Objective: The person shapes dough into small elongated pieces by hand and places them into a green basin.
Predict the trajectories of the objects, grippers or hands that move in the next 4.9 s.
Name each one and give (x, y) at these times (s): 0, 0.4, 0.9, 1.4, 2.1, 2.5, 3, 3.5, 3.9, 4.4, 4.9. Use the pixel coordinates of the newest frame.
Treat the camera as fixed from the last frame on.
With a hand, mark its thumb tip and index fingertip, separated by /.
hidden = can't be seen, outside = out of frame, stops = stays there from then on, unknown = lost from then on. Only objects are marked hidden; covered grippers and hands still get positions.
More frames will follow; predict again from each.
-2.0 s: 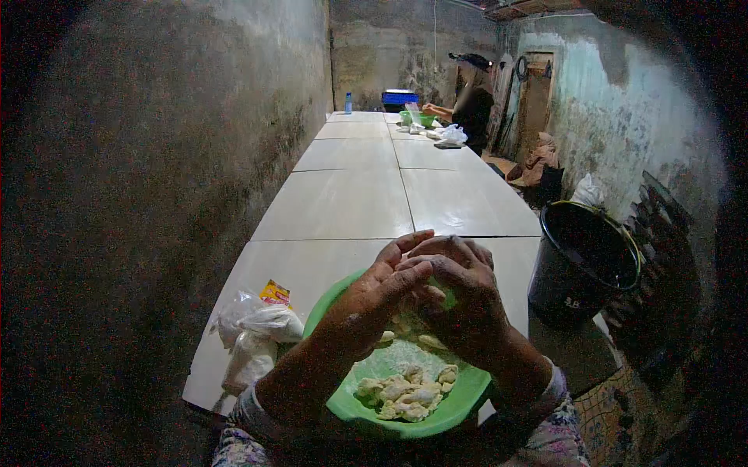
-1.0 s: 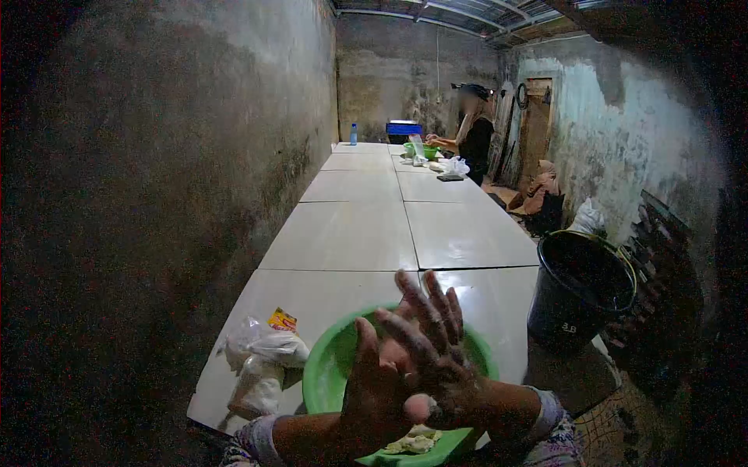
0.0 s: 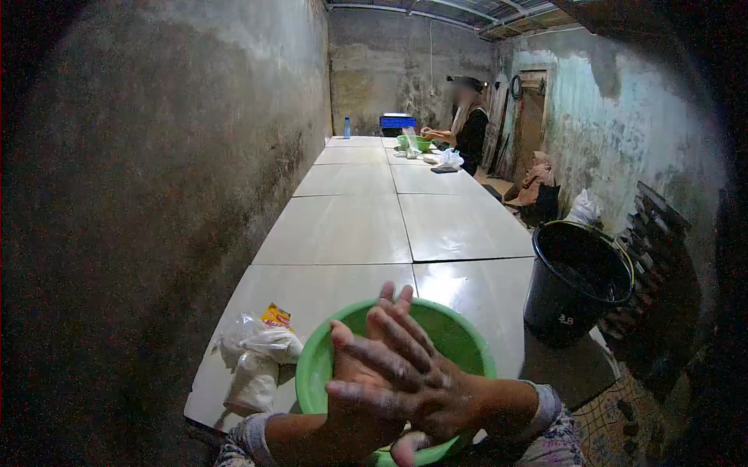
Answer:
left hand: (416, 381)/(410, 304) (396, 342)/(442, 316) (412, 347)/(404, 314) (423, 373)/(400, 309) (428, 399)/(404, 296) (409, 337)/(431, 290) (447, 387)/(421, 306) (449, 386)/(421, 302) (439, 385)/(415, 303) (440, 384)/(432, 303) (459, 328)/(421, 274)
right hand: (398, 461)/(337, 365) (420, 410)/(369, 305) (406, 405)/(366, 310) (401, 413)/(364, 316) (383, 402)/(363, 318) (393, 388)/(381, 313) (396, 388)/(377, 317) (395, 391)/(380, 320) (391, 393)/(380, 324) (392, 390)/(387, 323) (416, 337)/(409, 278)

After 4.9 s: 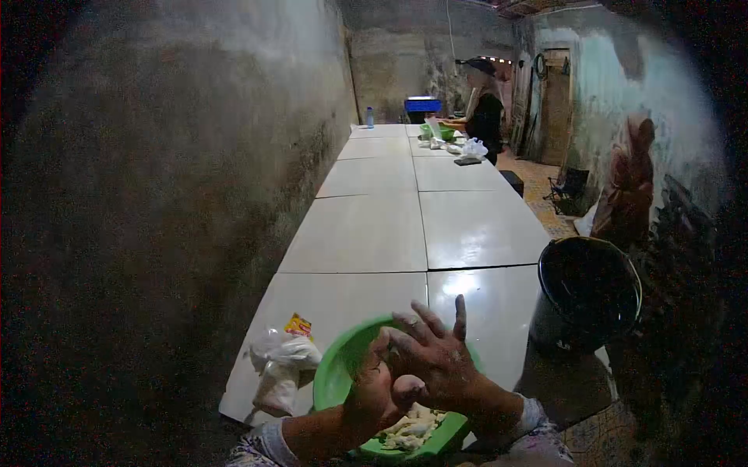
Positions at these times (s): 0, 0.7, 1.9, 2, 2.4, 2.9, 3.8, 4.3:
left hand: (421, 379)/(400, 326) (335, 327)/(376, 304) (344, 319)/(382, 307) (347, 321)/(385, 311) (394, 341)/(405, 317) (394, 342)/(389, 309) (347, 338)/(390, 328) (359, 320)/(403, 310)
right hand: (389, 379)/(392, 325) (359, 361)/(351, 309) (383, 331)/(362, 305) (384, 338)/(366, 309) (393, 332)/(374, 308) unknown

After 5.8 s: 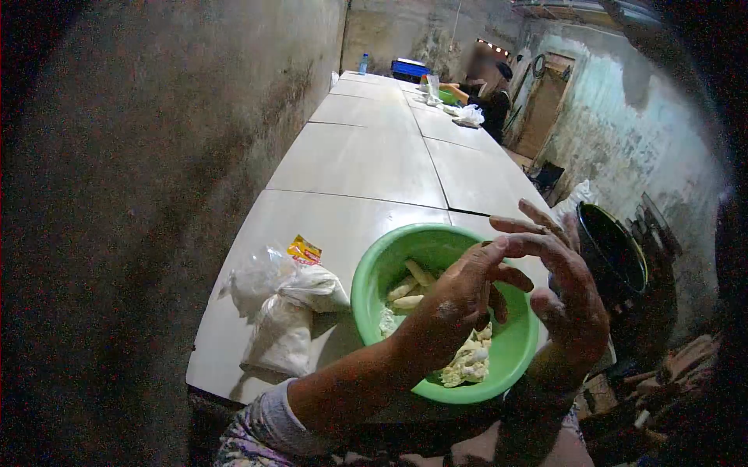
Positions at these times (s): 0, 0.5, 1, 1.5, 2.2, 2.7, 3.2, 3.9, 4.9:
small elongated dough piece: hidden (495, 300) (466, 267) (421, 193) (441, 195) (445, 196) (435, 194) (454, 207) (440, 202)
left hand: (497, 248)/(519, 254) (503, 233)/(534, 250) (438, 177)/(501, 182) (361, 86)/(467, 82) (410, 114)/(476, 125) (422, 113)/(484, 124) (412, 122)/(474, 128) (448, 159)/(479, 179) (428, 161)/(460, 178)
right hand: (519, 297)/(507, 239) (599, 270)/(591, 218) (572, 250)/(573, 208) (589, 273)/(586, 216) (601, 259)/(591, 200) (622, 275)/(606, 204) (576, 236)/(577, 193) (553, 215)/(563, 191) (544, 207)/(556, 187)

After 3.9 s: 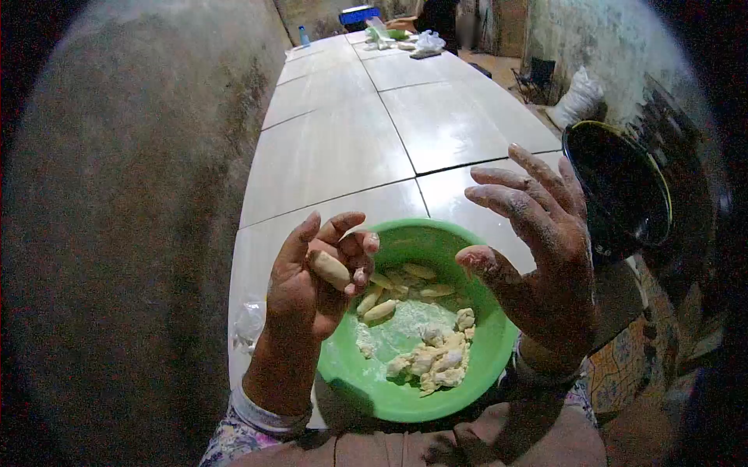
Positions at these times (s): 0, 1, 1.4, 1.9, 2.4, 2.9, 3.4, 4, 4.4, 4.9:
small elongated dough piece: (330, 270) (327, 254) (324, 259) (307, 271) (317, 284) (377, 313) hidden hidden hidden hidden
left hand: (307, 211)/(360, 211) (304, 206)/(349, 206) (300, 212)/(341, 212) (277, 225)/(321, 218) (284, 239)/(329, 228) (370, 277)/(404, 271) (469, 385)/(453, 385) (442, 422)/(438, 419) (375, 376)/(407, 386) (345, 365)/(377, 320)
right hand: (454, 259)/(486, 192) (449, 238)/(485, 175) (444, 240)/(479, 176) (432, 252)/(466, 186) (435, 269)/(454, 209) (476, 278)/(494, 211) (625, 246)/(630, 192) (621, 314)/(638, 235) (410, 359)/(403, 282) (379, 322)/(378, 297)

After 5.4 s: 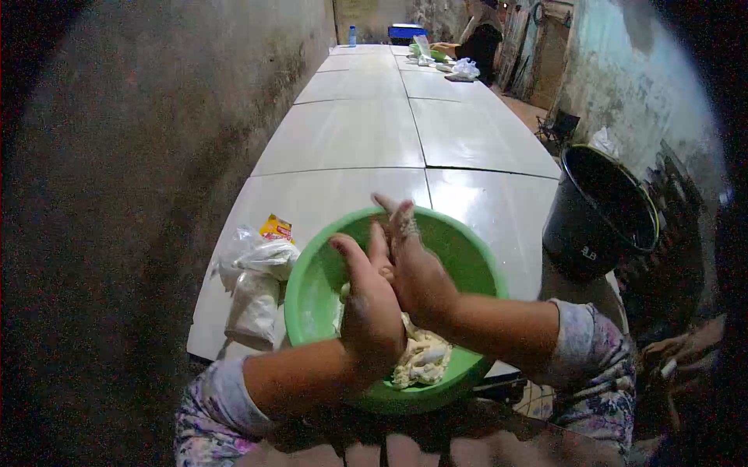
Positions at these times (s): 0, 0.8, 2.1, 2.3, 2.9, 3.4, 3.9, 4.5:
small elongated dough piece: hidden hidden hidden hidden hidden hidden (406, 232) (427, 214)
left hand: (328, 229)/(385, 222) (326, 229)/(408, 209) (377, 205)/(378, 222) (387, 199)/(392, 208) (381, 197)/(406, 197) (429, 204)/(422, 264) (419, 174)/(416, 165) (425, 235)/(423, 186)
right hand: (383, 228)/(377, 203) (367, 238)/(373, 189) (427, 260)/(408, 187) (415, 249)/(395, 174) (421, 236)/(404, 164) (437, 254)/(409, 186) (434, 214)/(434, 194) (446, 205)/(447, 191)

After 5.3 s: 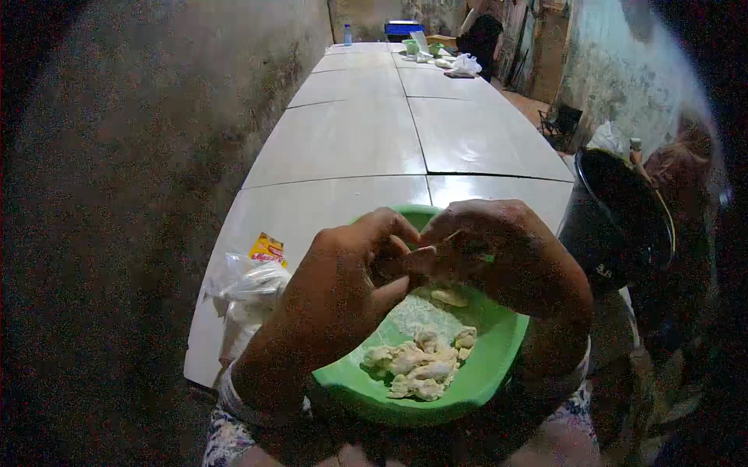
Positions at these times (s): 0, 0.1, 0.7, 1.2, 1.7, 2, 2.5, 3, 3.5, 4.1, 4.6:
small elongated dough piece: (418, 258) (417, 263) (418, 251) (421, 244) (425, 222) (425, 230) (425, 216) (435, 230) (432, 235) (436, 249) (437, 263)
left hand: (413, 275)/(412, 242) (408, 276)/(406, 249) (410, 269)/(416, 244) (413, 260)/(411, 228) (416, 246)/(415, 212) (417, 243)/(421, 218) (423, 237)/(418, 195) (424, 232)/(420, 215) (429, 237)/(424, 227) (438, 252)/(435, 241) (434, 256)/(432, 242)
right hand: (440, 262)/(437, 254) (439, 260)/(433, 250) (440, 258)/(435, 239) (446, 252)/(440, 231) (449, 233)/(439, 204) (448, 235)/(440, 211) (453, 241)/(439, 187) (439, 241)/(433, 220) (448, 245)/(441, 223) (450, 253)/(460, 232) (453, 272)/(457, 246)

